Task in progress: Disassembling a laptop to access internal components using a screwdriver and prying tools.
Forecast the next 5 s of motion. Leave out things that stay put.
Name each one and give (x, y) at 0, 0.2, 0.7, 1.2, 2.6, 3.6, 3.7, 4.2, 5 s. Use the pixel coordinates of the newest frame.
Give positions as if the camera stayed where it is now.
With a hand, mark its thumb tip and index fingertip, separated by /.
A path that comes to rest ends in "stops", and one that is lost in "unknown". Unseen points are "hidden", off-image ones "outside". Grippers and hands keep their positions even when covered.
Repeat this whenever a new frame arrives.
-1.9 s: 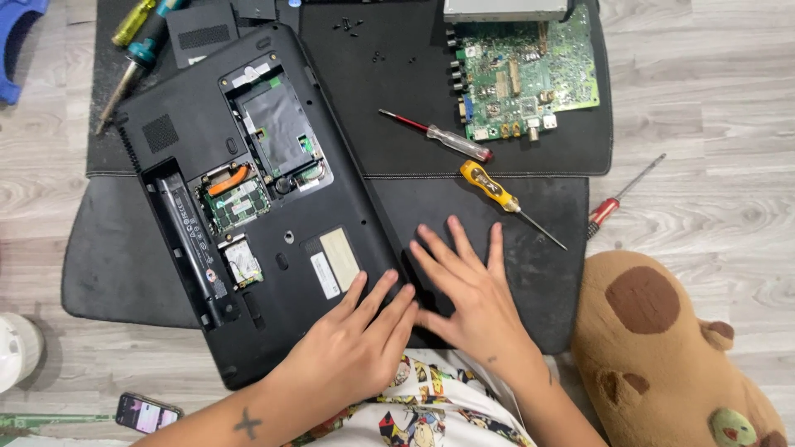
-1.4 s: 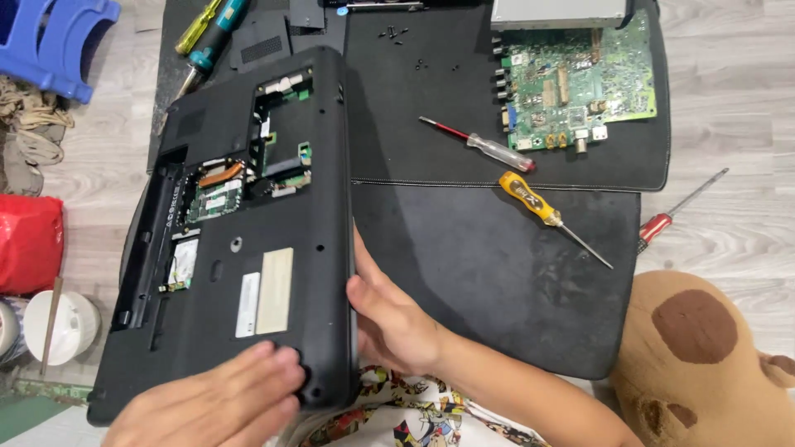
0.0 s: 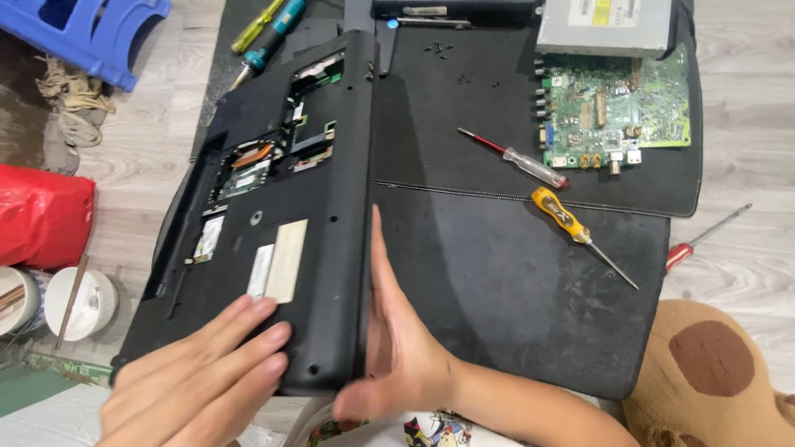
black laptop: (263, 221) (268, 222) (270, 218) (266, 222) (250, 248) (255, 249) stops
red screwdriver with clear handle: (514, 158) (514, 158) (514, 158) (514, 158) (381, 226) (380, 225) (383, 219) (391, 219) (373, 247)
left hand: (291, 375)/(286, 360) (311, 370)/(307, 354) (300, 352)/(301, 346) (276, 359)/(269, 352) (205, 428)/(221, 395) (205, 428)/(224, 390) (199, 427)/(228, 398) (208, 429)/(224, 387) (225, 424)/(236, 380)
right hand: (333, 415)/(365, 212) (323, 395)/(373, 213) (333, 387)/(376, 209) (333, 419)/(374, 218) (391, 235)/(352, 221) (397, 231)/(350, 221) (398, 227)/(353, 214) (411, 220)/(362, 211) (385, 253)/(348, 236)

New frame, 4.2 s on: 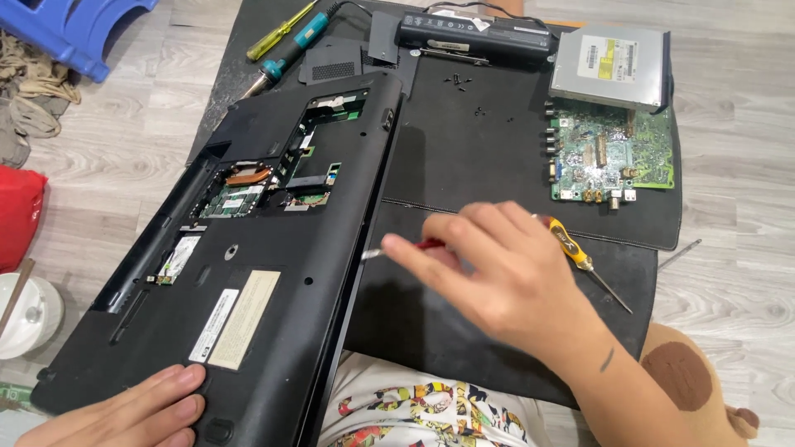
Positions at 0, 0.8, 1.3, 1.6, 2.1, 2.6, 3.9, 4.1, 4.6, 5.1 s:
black laptop: (242, 255) (248, 257) (247, 254) (241, 255) (232, 254) (226, 252) (223, 266) (224, 264) (226, 267) (226, 270)
red screwdriver with clear handle: (431, 245) (418, 269) (414, 265) (407, 263) (403, 250) (402, 234) (412, 236) stops
left hand: outside/(195, 404) (191, 446)/(210, 398) (209, 427)/(205, 396) (193, 439)/(196, 392) outside/(168, 413) (175, 434)/(160, 402) (172, 430)/(154, 413) (169, 434)/(160, 410) (182, 436)/(165, 413) (189, 445)/(167, 417)
right hand: (434, 245)/(391, 232) (410, 276)/(377, 256) (414, 265)/(374, 244) (404, 269)/(372, 252) (403, 247)/(360, 235) (405, 225)/(358, 218) (416, 227)/(365, 225) (414, 228)/(364, 226) stops

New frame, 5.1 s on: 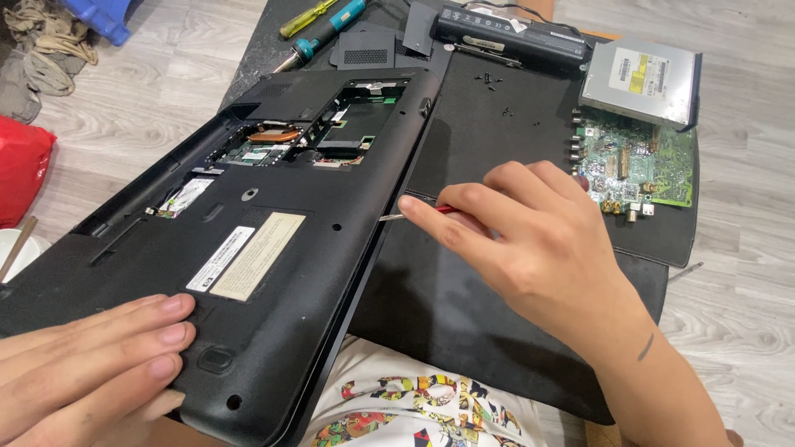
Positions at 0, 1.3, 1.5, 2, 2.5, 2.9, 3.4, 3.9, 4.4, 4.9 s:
black laptop: (248, 230) (255, 235) (294, 241) (352, 226) (353, 211) (359, 201) (307, 218) (280, 230) (273, 234) (268, 234)
red screwdriver with clear handle: (451, 211) (507, 198) (512, 201) (514, 203) (514, 203) (514, 203) (514, 203) hidden hidden hidden
left hand: (194, 401)/(178, 369) (287, 410)/(288, 390) (338, 412)/(341, 398) (437, 358)/(432, 352) (358, 354)/(368, 298) (338, 360)/(350, 282) (271, 382)/(169, 280) (310, 356)/(174, 277) (305, 337)/(158, 281) (304, 329)/(156, 276)
right hand: (446, 206)/(410, 200) (501, 214)/(488, 174) (502, 212)/(495, 169) (452, 289)/(454, 235) (416, 356)/(411, 298) (394, 339)/(387, 302) (375, 331)/(365, 291) (359, 344)/(280, 288) (352, 338)/(274, 282) (352, 326)/(265, 286)

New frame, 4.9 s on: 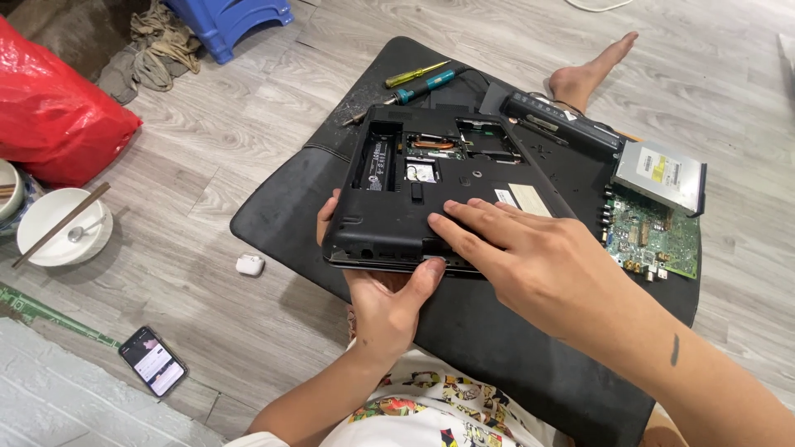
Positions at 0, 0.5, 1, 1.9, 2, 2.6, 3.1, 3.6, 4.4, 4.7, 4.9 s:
black laptop: (445, 186) (439, 187) (435, 190) (437, 185) (437, 185) (436, 180) (433, 183) (436, 178) (439, 191) (450, 193) (467, 206)
left hand: (431, 269)/(338, 200) (352, 263)/(332, 232) (336, 262)/(327, 250) (340, 260)/(337, 256) (342, 257)/(342, 250) (332, 247)/(337, 235) (312, 253)/(320, 239) (332, 273)/(323, 267) (393, 279)/(326, 210) (412, 282)/(342, 217) (428, 315)/(366, 236)
right hand: (486, 263)/(441, 216) (488, 256)/(441, 214) (477, 256)/(442, 218) (481, 252)/(442, 213) (482, 253)/(443, 214) (484, 253)/(439, 215) (474, 251)/(433, 214) (486, 243)/(446, 203) (465, 271)/(444, 225) (525, 314)/(523, 222) (545, 287)/(591, 226)

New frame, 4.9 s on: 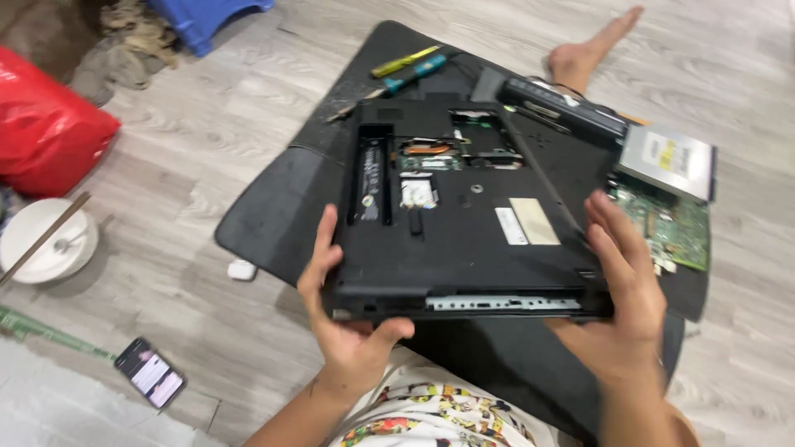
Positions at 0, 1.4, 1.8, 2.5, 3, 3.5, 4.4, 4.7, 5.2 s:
black laptop: (453, 211) (456, 218) (452, 214) (433, 222) (406, 235) (413, 216) (399, 202) (411, 205) (442, 193)
left hand: (416, 336)/(345, 253) (430, 313)/(445, 278) (413, 95)/(388, 99) (379, 99)/(343, 127) (307, 155)/(284, 182) (297, 136)/(271, 141) (510, 186)/(486, 177) (504, 185)/(485, 173) (504, 173)/(488, 162)
right hand: (542, 289)/(589, 226) (533, 335)/(567, 279) (512, 326)/(559, 281) (548, 305)/(558, 268) (545, 271)/(540, 242) (554, 236)/(555, 200) (570, 275)/(564, 228) (568, 274)/(553, 231) (526, 305)/(559, 261)

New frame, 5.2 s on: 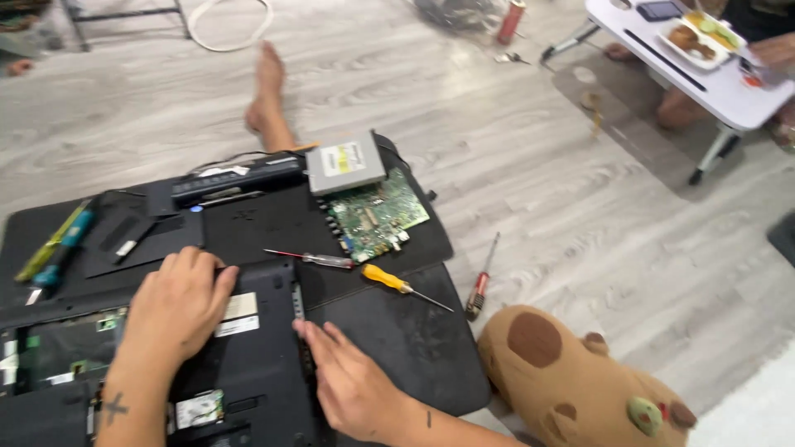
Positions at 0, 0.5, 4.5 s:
black laptop: (155, 363) (168, 362) outside
right hand: (320, 378)/(305, 328) (330, 376)/(315, 320) (315, 415)/(317, 412)

